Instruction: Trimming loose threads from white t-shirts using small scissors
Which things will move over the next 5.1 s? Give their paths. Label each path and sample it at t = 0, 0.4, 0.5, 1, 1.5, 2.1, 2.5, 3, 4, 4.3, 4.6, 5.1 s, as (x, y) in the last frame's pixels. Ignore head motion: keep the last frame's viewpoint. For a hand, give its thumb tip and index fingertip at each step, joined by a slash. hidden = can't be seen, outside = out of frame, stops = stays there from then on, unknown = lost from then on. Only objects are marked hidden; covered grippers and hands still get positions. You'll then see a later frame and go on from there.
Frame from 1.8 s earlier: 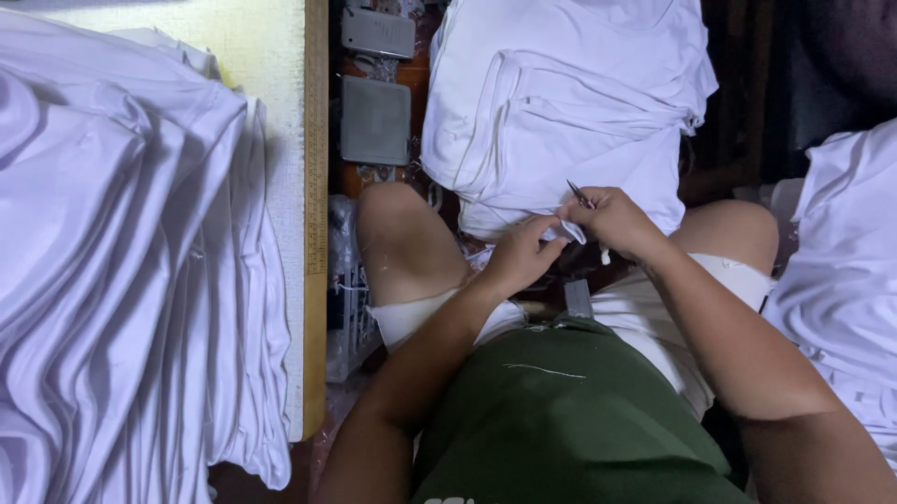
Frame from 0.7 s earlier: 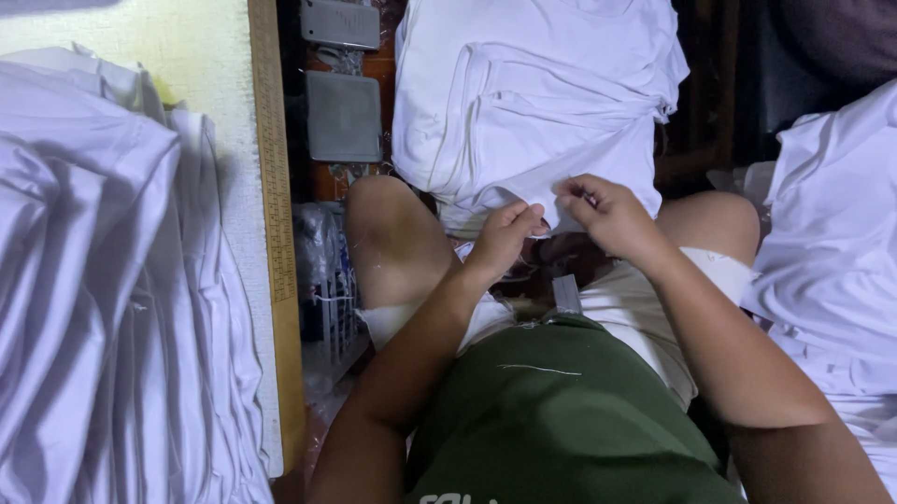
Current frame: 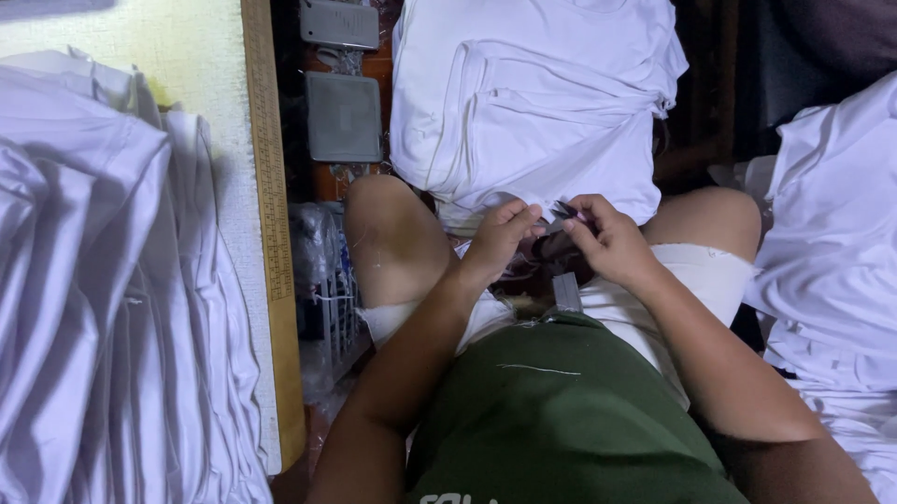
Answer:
small black thread snips: (568, 211) (560, 209) (573, 199) (553, 207) (584, 229) (563, 183) (541, 178) (563, 213) stops
left hand: (538, 204)/(539, 218) (539, 208)/(539, 225) (536, 202)/(535, 220) (493, 217)/(495, 214) (524, 227)/(516, 243) (530, 230)/(525, 210) (544, 216)/(541, 217) (535, 208)/(536, 219) (534, 213)/(533, 224) (533, 214)/(535, 226) (533, 219)/(534, 233) (535, 217)/(533, 237)
right hand: (568, 226)/(570, 208) (562, 214)/(564, 210) (573, 207)/(575, 201) (543, 212)/(537, 192) (561, 228)/(560, 219) (549, 200)/(548, 211) (529, 185)/(531, 199) (550, 217)/(547, 203) (550, 225)/(555, 214) (557, 223)/(561, 216) stops

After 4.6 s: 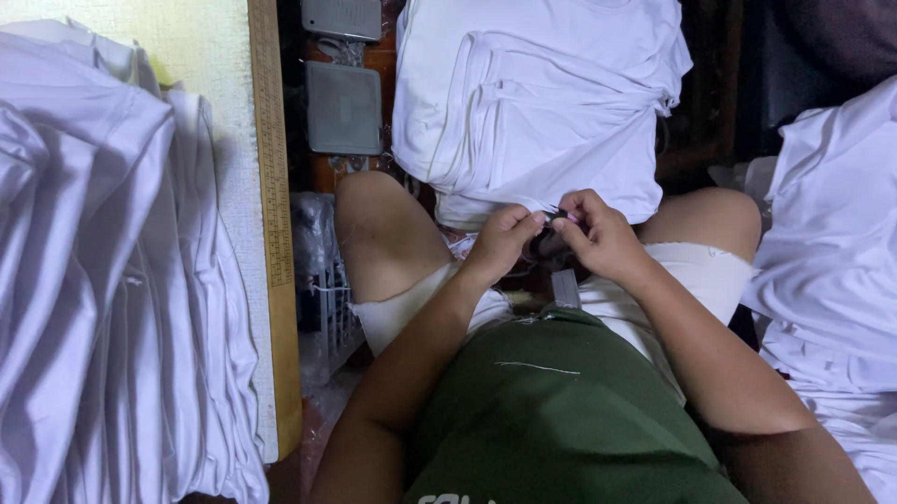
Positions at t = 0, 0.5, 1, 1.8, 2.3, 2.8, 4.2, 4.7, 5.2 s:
small black thread snips: (561, 214) (563, 213) (554, 210) (555, 208) (584, 195) (601, 209) (591, 175) (619, 196) (527, 82)
stack of white t-shirts: (533, 101) (533, 101) (533, 101) (533, 101) (533, 101) (533, 101) (539, 71) (536, 75) (537, 55)
left hand: (536, 214)/(537, 228) (538, 212)/(536, 232) (538, 213)/(536, 231) (539, 215)/(536, 235) (539, 214)/(533, 236) (527, 149)/(530, 167) (574, 226)/(566, 199) (418, 113)/(416, 113) (458, 110)/(427, 76)
right hand: (558, 225)/(564, 211) (560, 221)/(568, 214) (553, 221)/(561, 212) (555, 220)/(563, 213) (570, 201)/(572, 200) (584, 209)/(589, 216) (573, 138)/(587, 117) (584, 189)/(605, 181) (503, 107)/(495, 43)

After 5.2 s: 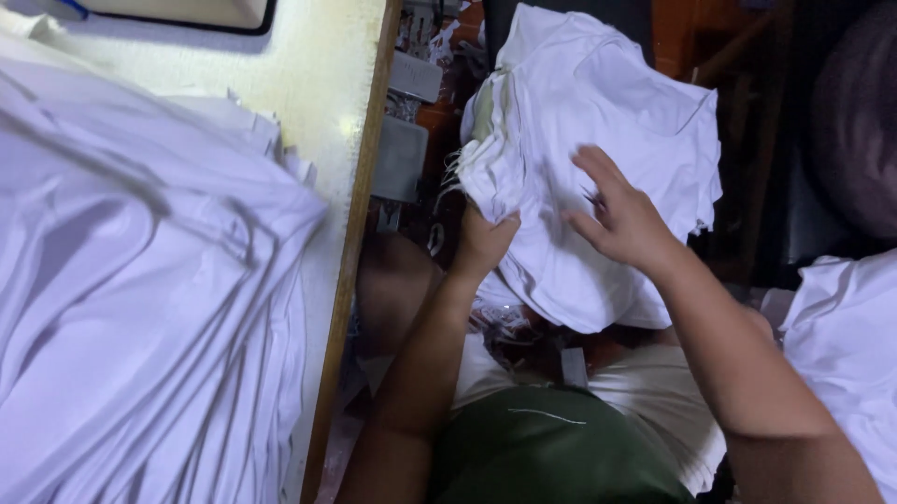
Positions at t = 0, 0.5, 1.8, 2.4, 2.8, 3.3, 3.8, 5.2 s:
small black thread snips: (596, 203) (548, 143) hidden (639, 378) (642, 278) (640, 291) (641, 285) (610, 297)
stack of white t-shirts: (596, 168) (595, 146) (699, 224) (601, 202) stops
left hand: (522, 206)/(498, 170) (520, 188)/(518, 163) (605, 161)/(602, 143) (456, 251)/(465, 238) (647, 450)/(634, 439) (571, 306)/(568, 297) (622, 322)/(618, 332) (589, 287)/(583, 296)
right hand: (570, 219)/(574, 165) (534, 182)/(516, 150) (851, 127)/(864, 98) (643, 392)/(636, 371) (633, 282)/(628, 264) (626, 297)/(632, 314) (624, 296)/(626, 302) (596, 300)/(598, 293)

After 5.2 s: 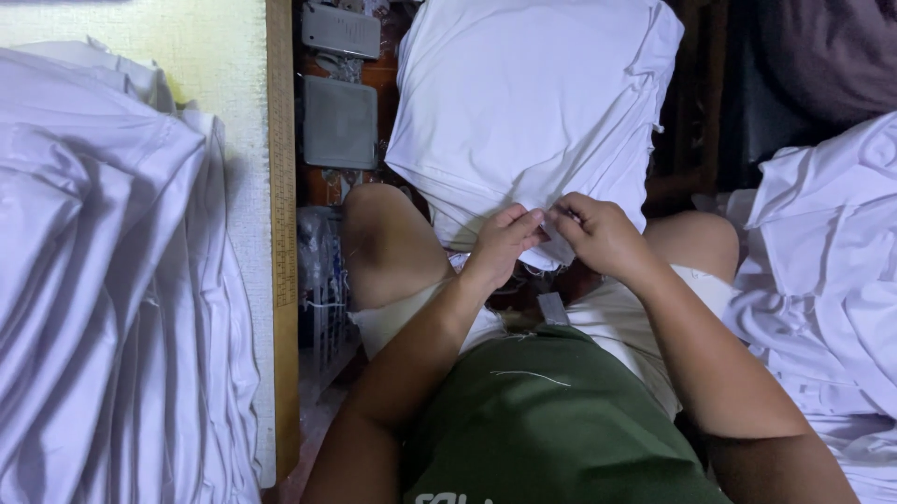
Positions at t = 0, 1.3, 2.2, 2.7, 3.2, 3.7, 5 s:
small black thread snips: (566, 214) (544, 225) (554, 229) (571, 222) (553, 229) (545, 228) (571, 225)
right hand: (553, 219)/(555, 213) (557, 231)/(551, 218) (553, 228)/(552, 217) (570, 239)/(578, 211) (560, 236)/(562, 223) (557, 235)/(549, 216) (556, 236)/(568, 221)

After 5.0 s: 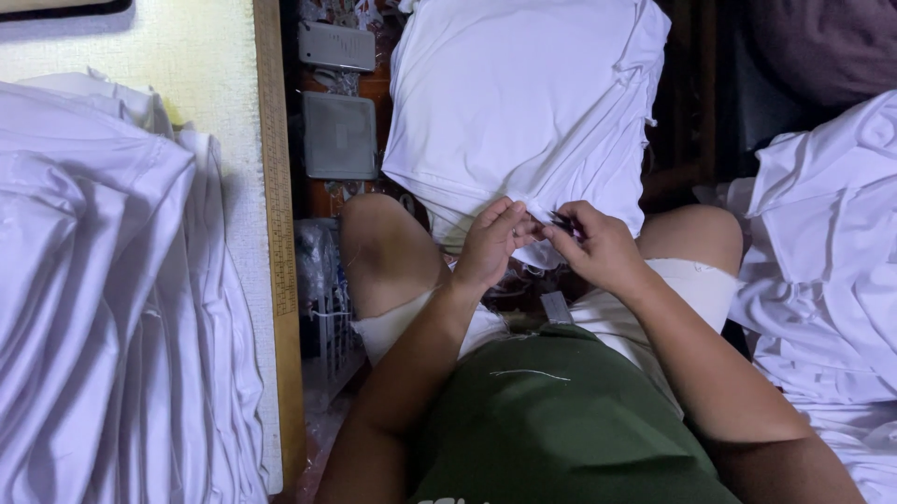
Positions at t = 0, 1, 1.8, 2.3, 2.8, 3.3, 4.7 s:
small black thread snips: (563, 223) (554, 239) (561, 218) (558, 214) (568, 187) (571, 194) (597, 185)
left hand: (522, 201)/(524, 216) (519, 198)/(517, 220) (536, 211)/(534, 219) (534, 207)/(537, 210) (526, 198)/(533, 206) (528, 196)/(532, 201) (535, 232)/(540, 243)
right hand: (549, 235)/(560, 219) (558, 254)/(558, 229) (549, 222)/(551, 205) (552, 216)/(544, 207) (553, 198)/(549, 205) (551, 204)/(553, 213) (573, 193)/(574, 201)

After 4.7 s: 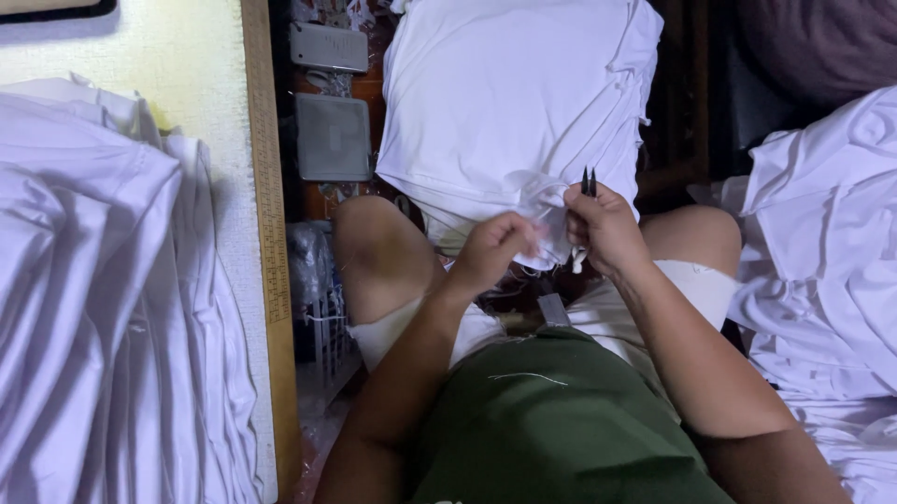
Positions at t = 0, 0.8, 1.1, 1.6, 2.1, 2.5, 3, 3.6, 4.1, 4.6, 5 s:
small black thread snips: (589, 185) (528, 211) (554, 219) (546, 180) (587, 219) (577, 224) (562, 222) (569, 218) (574, 225) (561, 228) (570, 233)
left hand: (528, 234)/(533, 245) (518, 286)/(506, 293) (533, 257)/(531, 251) (538, 221)/(543, 236) (533, 201)/(529, 222) (531, 212)/(526, 234) (530, 210)/(528, 228) (530, 210)/(528, 230) (530, 210)/(525, 230) (527, 212)/(524, 228) (526, 201)/(524, 221)
right hand: (565, 194)/(566, 202) (514, 229)/(528, 219) (544, 225)/(544, 232) (529, 187)/(523, 176) (566, 218)/(563, 213) (555, 221)/(552, 222) (561, 233)/(565, 215) (565, 225)/(567, 215) (561, 235)/(555, 243) (550, 236)/(547, 241) (566, 246)/(576, 222)

